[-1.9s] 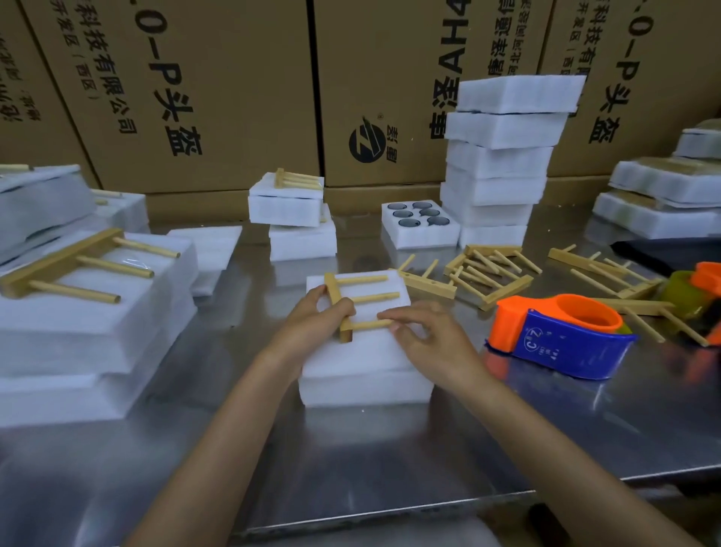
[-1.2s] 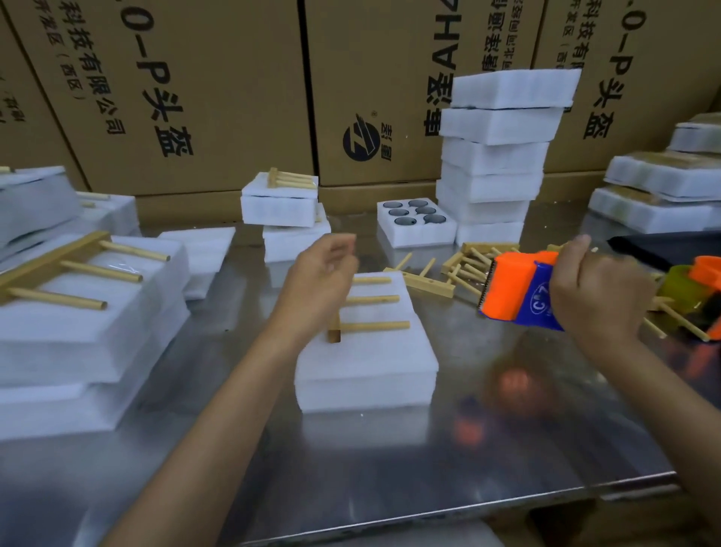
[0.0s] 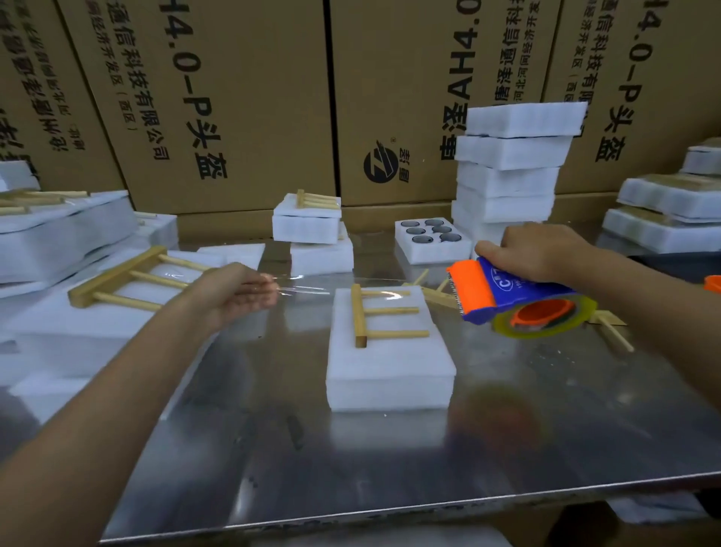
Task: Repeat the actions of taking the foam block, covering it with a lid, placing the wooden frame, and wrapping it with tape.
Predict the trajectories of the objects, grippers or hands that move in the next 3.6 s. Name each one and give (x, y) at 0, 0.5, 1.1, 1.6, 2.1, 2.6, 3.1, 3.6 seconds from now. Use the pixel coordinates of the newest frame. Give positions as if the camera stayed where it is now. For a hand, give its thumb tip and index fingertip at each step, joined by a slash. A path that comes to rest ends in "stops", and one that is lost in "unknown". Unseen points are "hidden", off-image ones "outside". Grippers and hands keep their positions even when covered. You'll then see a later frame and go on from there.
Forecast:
orange and blue tape dispenser: (518, 293) (502, 318) (500, 320) (566, 325) (584, 342) (564, 341) (552, 322) (574, 353)
left hand: (261, 281)/(268, 283) (322, 348)/(327, 345) (398, 280)/(410, 263) (441, 301)/(438, 291) (490, 316)/(486, 332) (504, 321)/(498, 328) (502, 290)/(503, 297) (484, 296)/(502, 299)
right hand: (473, 241)/(501, 260) (453, 275)/(478, 284) (458, 276)/(480, 286) (517, 274)/(537, 291) (529, 291)/(568, 300) (535, 284)/(561, 291) (543, 284)/(569, 293) (523, 278)/(538, 266)

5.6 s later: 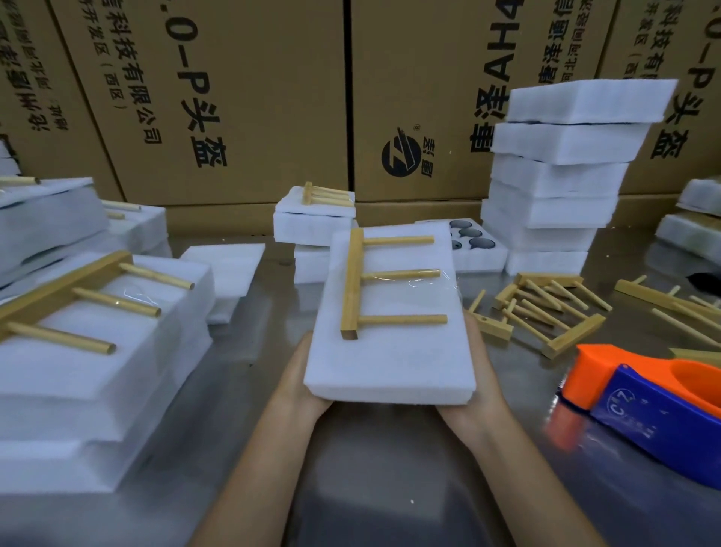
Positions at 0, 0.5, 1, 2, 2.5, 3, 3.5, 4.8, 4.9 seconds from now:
white foam block with lid: hidden hidden (397, 321) (414, 253) (398, 241) (377, 249) stops
wooden frame with three pegs: hidden hidden (385, 280) (412, 221) (388, 224) (376, 230) stops
white foam block with six cups: (473, 245) (473, 245) (473, 245) (473, 245) (473, 245) (473, 245) (453, 241) (391, 346) (384, 346)

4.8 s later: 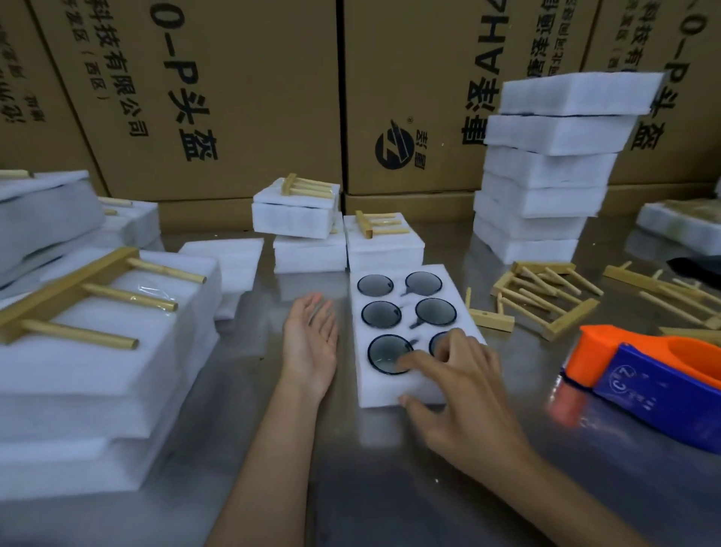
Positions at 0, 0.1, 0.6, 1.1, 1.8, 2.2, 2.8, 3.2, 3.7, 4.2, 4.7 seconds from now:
white foam block with six cups: (411, 333) (406, 332) (393, 324) stops
thin white foam lid: (225, 262) (225, 262) (225, 262) (229, 262) (228, 267) (286, 271) (413, 326) (385, 336) (392, 335) (414, 340) (414, 340)
wooden frame with three pegs: (489, 316) (489, 316) (489, 316) (489, 316) (489, 316) (489, 316) (489, 316) (489, 316) (465, 279) (437, 250) (405, 299)
left hand: (314, 297)/(326, 293) (330, 298)/(341, 292) (311, 309)/(322, 304) (304, 309)/(328, 305) (306, 311)/(315, 303) (307, 307)/(326, 301) (379, 313)/(382, 298) (343, 304)/(322, 286) (345, 313)/(348, 291) (359, 283)/(350, 265) (401, 313)/(407, 289)
right hand: (408, 405)/(398, 371) (407, 393)/(397, 367) (268, 272)/(274, 287) (258, 257)/(276, 275) (267, 282)/(278, 290) (328, 257)/(331, 269) (457, 323)/(455, 322) (438, 325)/(426, 339) (479, 300)/(481, 294) (419, 295)/(429, 279) (396, 331)/(383, 306)

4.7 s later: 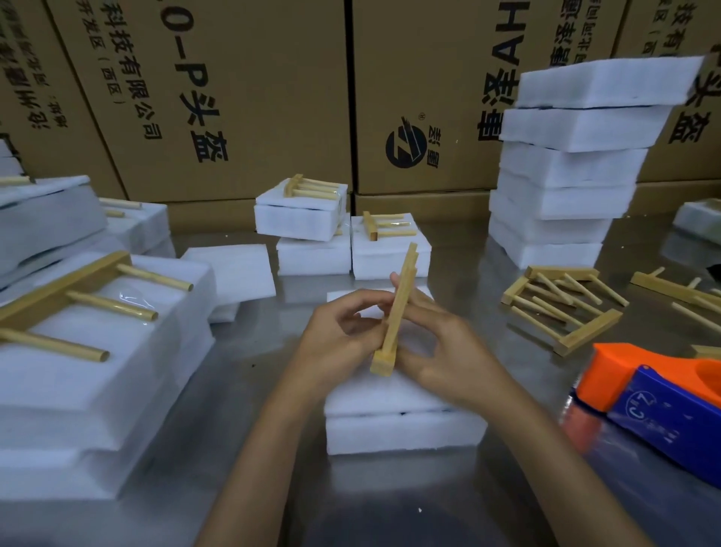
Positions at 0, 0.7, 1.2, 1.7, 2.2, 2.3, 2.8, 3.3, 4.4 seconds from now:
orange and blue tape dispenser: (659, 408) (659, 408) (659, 408) (659, 408) (659, 408) (659, 408) (668, 400) (668, 384) (534, 304)
white foam block with six cups: (403, 400) (403, 400) (398, 390) (411, 405) stops
thin white foam lid: (394, 367) (394, 367) (402, 359) (414, 375) stops
wooden frame with three pegs: (395, 310) (373, 324) (375, 327) (388, 338) (392, 339) (393, 340) (393, 340) (400, 340) (400, 340)
left hand: (391, 325)/(399, 300) (343, 302)/(329, 282) (355, 318)/(356, 301) (359, 328)/(382, 319) (372, 330)/(357, 312) (378, 329)/(361, 309) (380, 332)/(365, 312) (406, 290)/(415, 251) (331, 267)/(352, 247)
right hand: (386, 344)/(373, 317) (445, 304)/(438, 298) (436, 338)/(418, 316) (457, 355)/(441, 326) (476, 362)/(456, 339) (482, 359)/(458, 346) (697, 370)/outside outside (521, 234)/(540, 278)

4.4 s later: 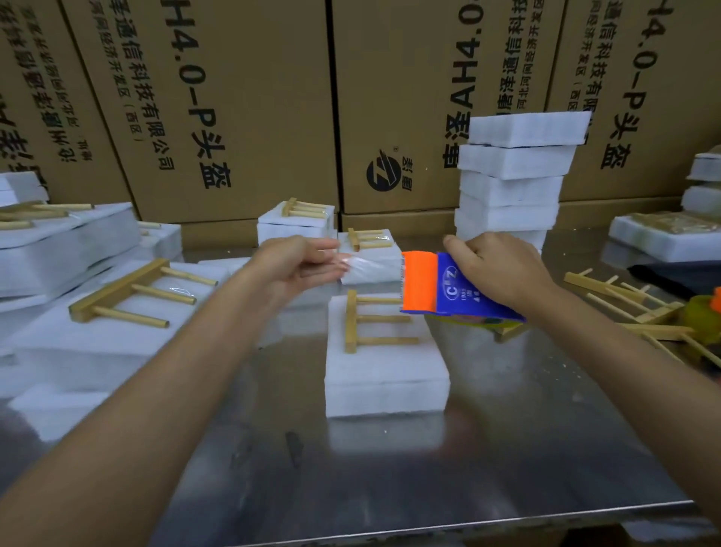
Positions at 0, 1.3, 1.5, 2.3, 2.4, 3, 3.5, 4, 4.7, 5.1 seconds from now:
orange and blue tape dispenser: (462, 286) (511, 322) (516, 321) (548, 331) (548, 329) (532, 334) (527, 328) (530, 326) (550, 350) (575, 360)
left hand: (321, 264)/(335, 250) (376, 279)/(393, 272) (435, 307)/(432, 311) (473, 308)/(461, 332) (475, 318)/(461, 331) (466, 324)/(468, 326) (466, 313)/(475, 313) (462, 286)/(463, 285) (467, 304)/(474, 305) (461, 298)/(470, 297)
right hand: (448, 238)/(465, 269) (469, 279)/(490, 294) (476, 275)/(495, 295) (501, 285)/(528, 297) (502, 284)/(529, 298) (490, 288)/(519, 295) (524, 277)/(544, 293) (518, 283)/(537, 288) (566, 328)/(585, 322) (458, 305)/(477, 294)

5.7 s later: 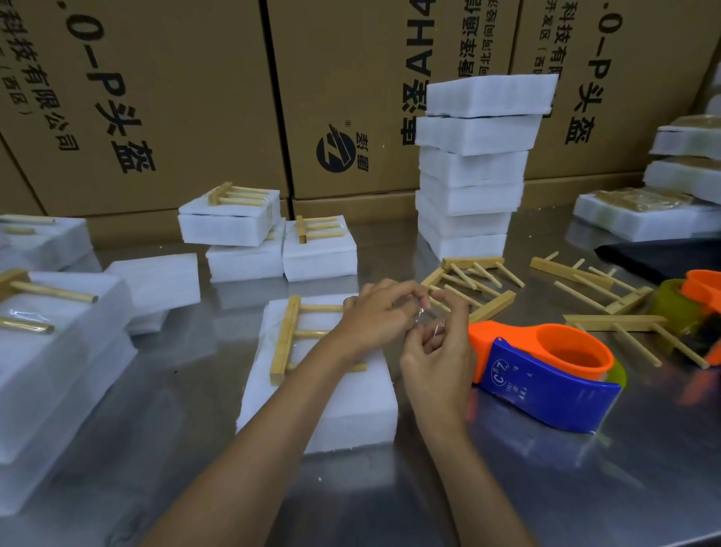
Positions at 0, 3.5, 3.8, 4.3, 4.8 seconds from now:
white foam block with six cups: (324, 389) (298, 321) (278, 314) (305, 294) (306, 223)
thin white foam lid: (319, 360) (298, 308) (279, 300) (303, 276) (304, 204)
wooden frame with three pegs: (302, 335) (290, 283) (281, 278) (302, 258) (305, 195)
left hand: (413, 301)/(436, 301) (248, 316)/(267, 315) (230, 311)/(249, 300) (270, 308)/(278, 301) (283, 308)/(294, 304)
right hand: (415, 332)/(428, 293) (357, 304)/(342, 316) (341, 288)/(310, 296) (339, 303)/(333, 292) (338, 209)/(336, 214)

